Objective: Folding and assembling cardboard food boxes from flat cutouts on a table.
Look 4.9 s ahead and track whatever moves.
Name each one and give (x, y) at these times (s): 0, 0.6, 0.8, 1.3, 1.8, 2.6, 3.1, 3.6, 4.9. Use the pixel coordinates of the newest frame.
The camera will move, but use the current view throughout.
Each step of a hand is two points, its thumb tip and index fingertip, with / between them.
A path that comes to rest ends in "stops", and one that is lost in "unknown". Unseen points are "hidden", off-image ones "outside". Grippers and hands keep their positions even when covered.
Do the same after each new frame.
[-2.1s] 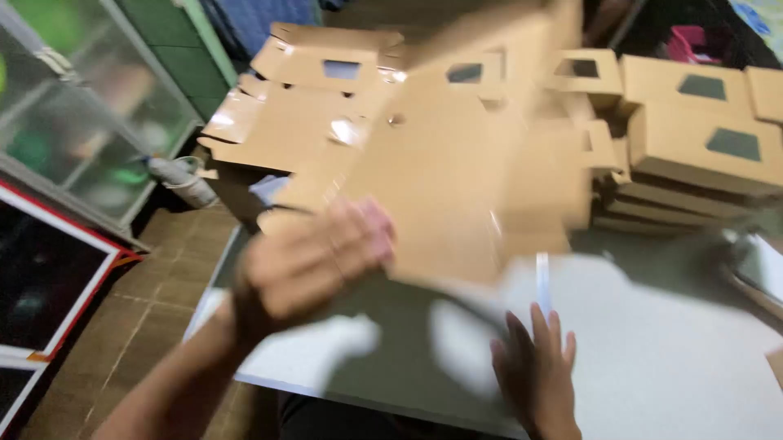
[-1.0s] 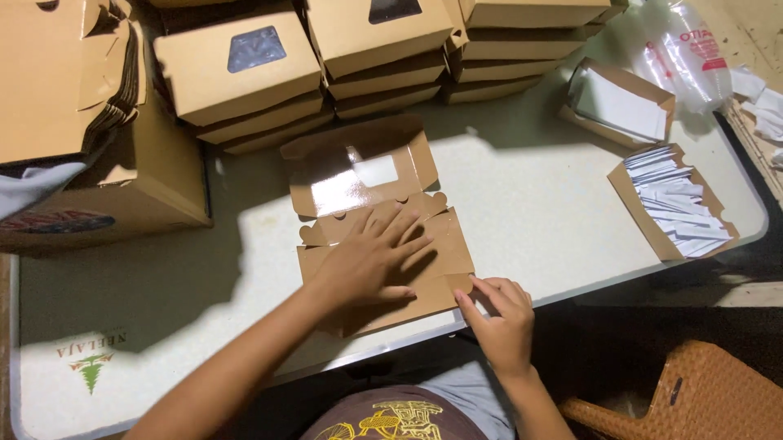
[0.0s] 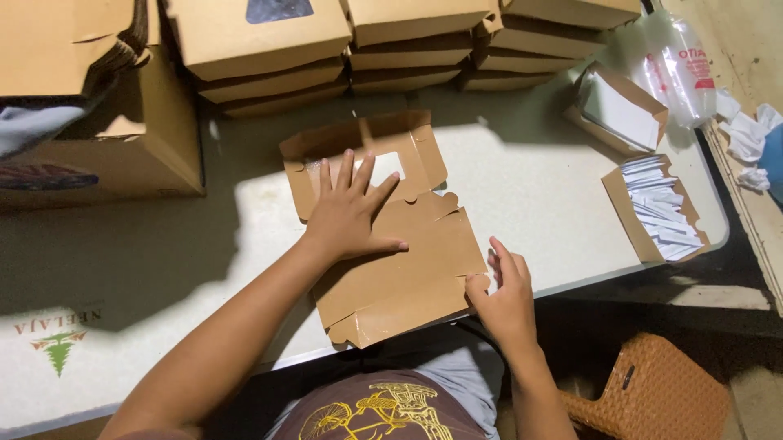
brown cardboard food box blank with window: (382, 230) (373, 229) (374, 230) (378, 229) (377, 240) (392, 269) (392, 270) (391, 270) (381, 257)
left hand: (409, 250)/(395, 180) (403, 224)/(395, 179) (391, 206)/(394, 180) (389, 207)/(394, 180) (384, 225)/(375, 167) (405, 250)/(404, 191) (405, 249)/(404, 193) (389, 240)/(404, 194) (357, 187)/(366, 138)
right hand: (475, 281)/(492, 243) (418, 272)/(417, 255) (450, 262)/(441, 236) (416, 231)/(417, 206) (435, 221)/(427, 210) (422, 230)/(419, 194) (436, 188)/(439, 152) (426, 180)/(426, 151) (406, 193)/(404, 178)

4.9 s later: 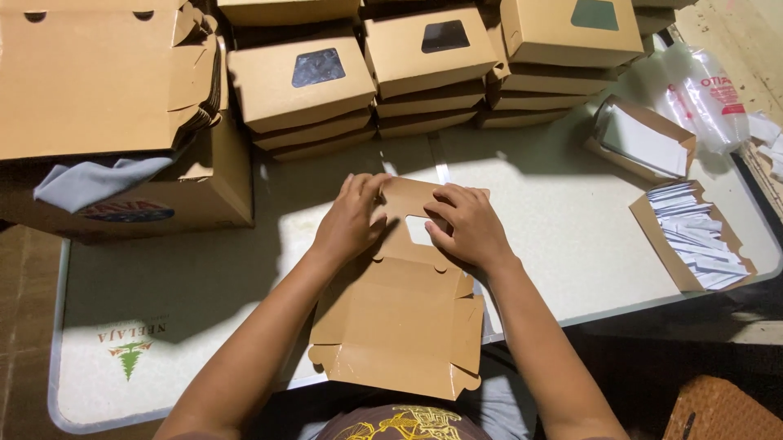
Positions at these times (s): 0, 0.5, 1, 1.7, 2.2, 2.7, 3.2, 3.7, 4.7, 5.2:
brown cardboard food box blank with window: (404, 284) (403, 283) (409, 284) (410, 281) (409, 284) (417, 275) (421, 273) (413, 270) (417, 270) (424, 268)
left hand: (382, 219)/(389, 174) (381, 221)/(376, 172) (408, 266)/(397, 225) (364, 284)/(359, 232) (394, 313)/(404, 278) (367, 325)/(360, 277) (382, 333)/(381, 308) (340, 345)/(328, 329) (353, 355)/(354, 346) (365, 334)/(361, 321)
right hand: (427, 223)/(426, 210) (423, 228)/(422, 208) (421, 228)/(422, 210) (423, 228)/(423, 209) (423, 230)/(423, 211) (432, 226)/(433, 205) (435, 224)/(439, 208) (437, 226)/(439, 207) (450, 325)/(448, 291) (462, 391)/(473, 347)

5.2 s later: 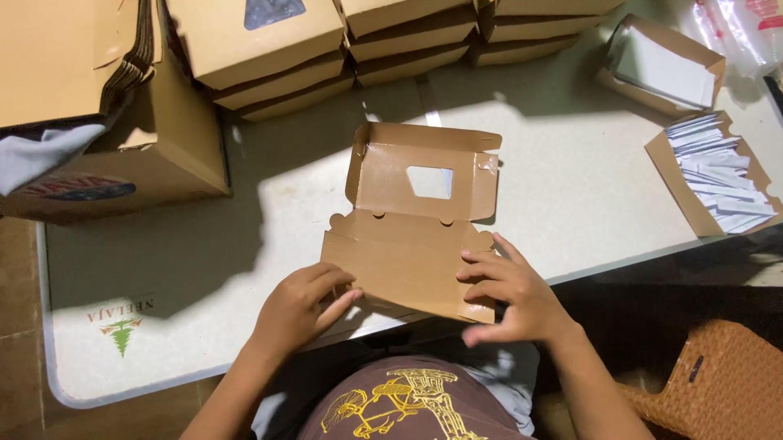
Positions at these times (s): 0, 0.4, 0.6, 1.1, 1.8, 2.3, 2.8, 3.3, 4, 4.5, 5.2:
brown cardboard food box blank with window: (416, 224) (413, 219) (409, 222) (408, 230) (399, 231) (404, 237) (395, 262) (397, 268) (395, 270) (409, 233) (407, 210)
left hand: (357, 295)/(353, 282) (359, 270)/(351, 260) (360, 286)/(356, 274) (383, 240)/(374, 187) (367, 219)/(345, 167) (406, 290)/(402, 247) (413, 282)/(380, 288) (411, 296)/(392, 277) (385, 327)/(369, 281) (390, 329)/(379, 301) (344, 285)/(349, 263)
right hand: (460, 347)/(470, 302) (451, 287)/(470, 286) (455, 294)/(475, 291) (390, 197)/(401, 134) (390, 175)/(395, 163) (397, 167)/(393, 140) (412, 222)/(409, 209) (381, 323)/(386, 244) (413, 254)/(400, 204) (447, 158)/(487, 93) (480, 337)/(453, 261)

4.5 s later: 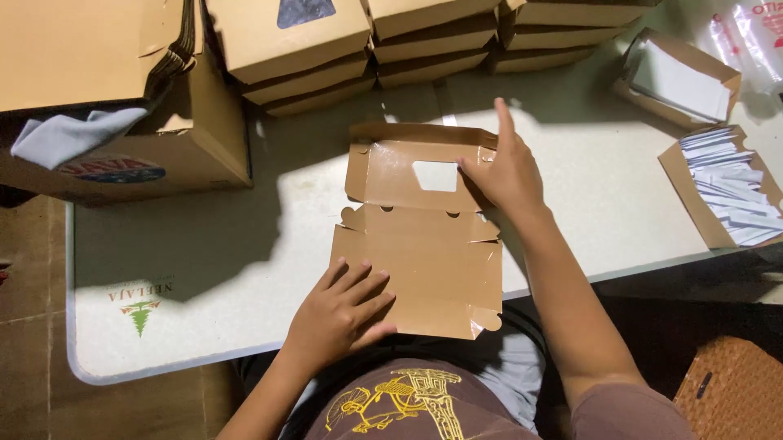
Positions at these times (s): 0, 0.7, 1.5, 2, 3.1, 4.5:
brown cardboard food box blank with window: (420, 232) (418, 210) (417, 181) (423, 183) (415, 181) (414, 179)
left hand: (398, 325)/(388, 297) (354, 280)/(361, 259) (369, 204)/(359, 170) (366, 203)/(329, 145) (455, 259)/(468, 224) (469, 238)/(465, 240)
right hand: (460, 162)/(501, 101) (485, 337)/(461, 262) (457, 208)/(494, 168) (488, 203)/(534, 163) (505, 254)/(505, 226) (474, 238)/(479, 245)

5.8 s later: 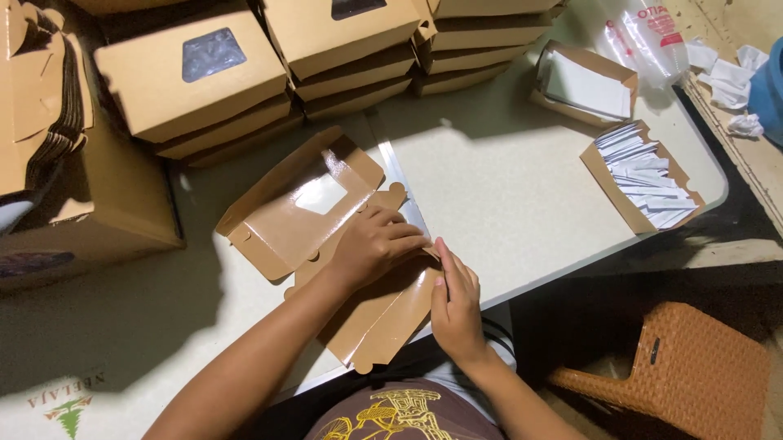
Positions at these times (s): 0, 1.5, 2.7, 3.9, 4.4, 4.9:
brown cardboard food box blank with window: (343, 244) (350, 219) (319, 232) (335, 218) (370, 202) (365, 210)
left hand: (426, 249)/(426, 241) (372, 298)/(374, 291) (371, 283)/(378, 280) (367, 281)/(372, 249) (319, 241)/(369, 251) (354, 243)/(375, 280)
right hand: (440, 278)/(441, 240) (406, 272)/(413, 275) (387, 281)/(397, 274) (402, 265)/(399, 248) (423, 271)/(427, 262) (375, 274)/(378, 275)

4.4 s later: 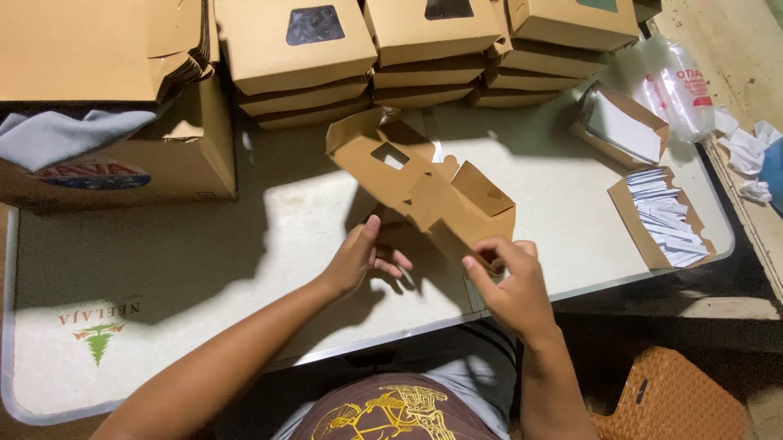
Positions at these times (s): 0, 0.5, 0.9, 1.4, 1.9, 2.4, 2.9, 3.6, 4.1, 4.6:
brown cardboard food box blank with window: (428, 189) (425, 195) (441, 194) (437, 189) (446, 191) (452, 184) stops
left hand: (377, 216)/(414, 236) (408, 224)/(418, 264) (409, 233)/(385, 189) (393, 229)/(395, 185) (397, 237)/(395, 188) (403, 243)/(403, 192) (398, 235)/(403, 201) (391, 236)/(393, 202) (409, 237)/(407, 228) (405, 227)/(402, 221)
right hand: (466, 263)/(470, 256) (425, 255)/(426, 257) (421, 252)/(410, 253) (417, 241)/(414, 251) (407, 233)/(401, 235) (416, 221)/(415, 213) (413, 224)/(412, 218) (435, 228)/(439, 219) (424, 215)/(420, 210) (413, 225)/(410, 228)

